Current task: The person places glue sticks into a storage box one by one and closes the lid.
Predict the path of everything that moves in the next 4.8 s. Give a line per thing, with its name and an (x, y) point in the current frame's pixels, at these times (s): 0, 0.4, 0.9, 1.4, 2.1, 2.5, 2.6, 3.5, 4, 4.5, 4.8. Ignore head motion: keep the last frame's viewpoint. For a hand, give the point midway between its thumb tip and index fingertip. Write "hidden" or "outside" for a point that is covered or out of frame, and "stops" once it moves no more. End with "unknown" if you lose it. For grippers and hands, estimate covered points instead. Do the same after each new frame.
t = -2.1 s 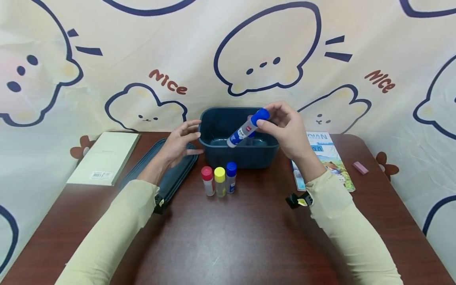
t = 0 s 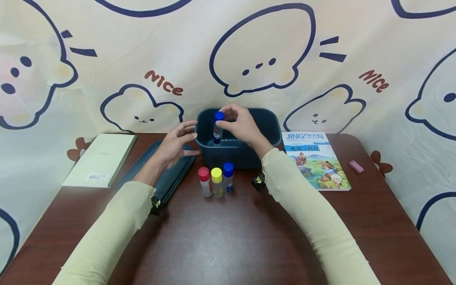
right hand: (213, 117) (209, 118) (208, 123) (208, 127) (209, 125) (208, 123) (208, 122) (211, 120) (212, 123) (215, 129) (216, 132)

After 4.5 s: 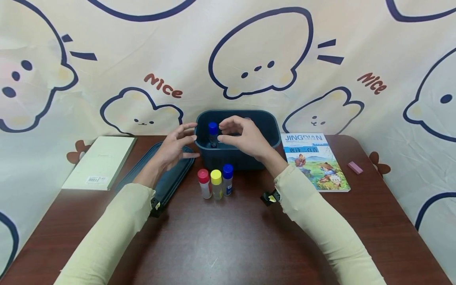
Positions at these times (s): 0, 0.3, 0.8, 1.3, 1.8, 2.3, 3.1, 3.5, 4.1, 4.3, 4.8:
blue-capped glue stick: (227, 180) (227, 180) (227, 180) (227, 180) (227, 180) (227, 180) (229, 177) (233, 164) (230, 149) (229, 142) (230, 132)
right hand: (215, 131) (215, 133) (221, 142) (223, 154) (220, 166) (219, 171) (221, 168) (227, 153) (228, 136) (230, 129) (233, 118)

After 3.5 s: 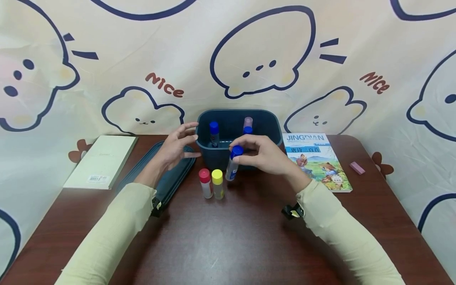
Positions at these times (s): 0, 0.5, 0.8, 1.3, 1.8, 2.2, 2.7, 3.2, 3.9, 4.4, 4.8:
blue-capped glue stick: (234, 164) (231, 149) (230, 141) (232, 131) (229, 130) (223, 135) (216, 137) (213, 138) (210, 140) stops
right hand: (228, 153) (229, 135) (231, 128) (235, 118) (228, 119) (218, 125) (206, 130) (202, 132) (200, 136) stops

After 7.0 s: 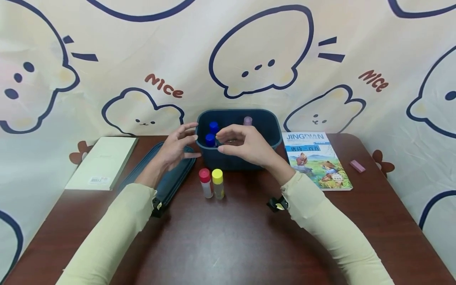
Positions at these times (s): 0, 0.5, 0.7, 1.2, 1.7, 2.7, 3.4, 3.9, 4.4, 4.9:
yellow-capped glue stick: (218, 184) (218, 184) (218, 184) (218, 184) (218, 184) (220, 176) (228, 152) (233, 140) (237, 129) (235, 131)
right hand: (214, 142) (216, 157) (215, 162) (211, 172) (208, 175) (212, 166) (223, 139) (231, 124) (240, 113) (232, 120)

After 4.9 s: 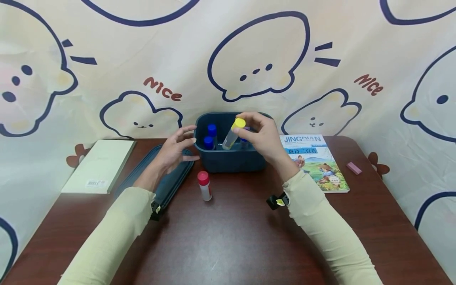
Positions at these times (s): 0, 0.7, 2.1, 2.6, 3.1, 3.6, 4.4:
yellow-capped glue stick: (234, 134) (226, 138) (222, 143) stops
right hand: (231, 122) (219, 130) (213, 139) (214, 140) (213, 139) (213, 133) (210, 142)

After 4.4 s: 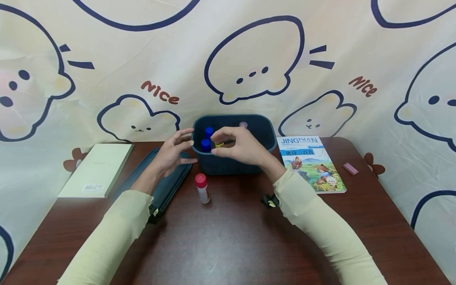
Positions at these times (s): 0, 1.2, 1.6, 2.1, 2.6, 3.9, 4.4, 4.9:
red-capped glue stick: (202, 188) (202, 188) (202, 189) (202, 188) (204, 174) (223, 142) (227, 133) (234, 135)
right hand: (207, 144) (193, 180) (193, 181) (192, 180) (195, 164) (218, 125) (226, 120) (232, 123)

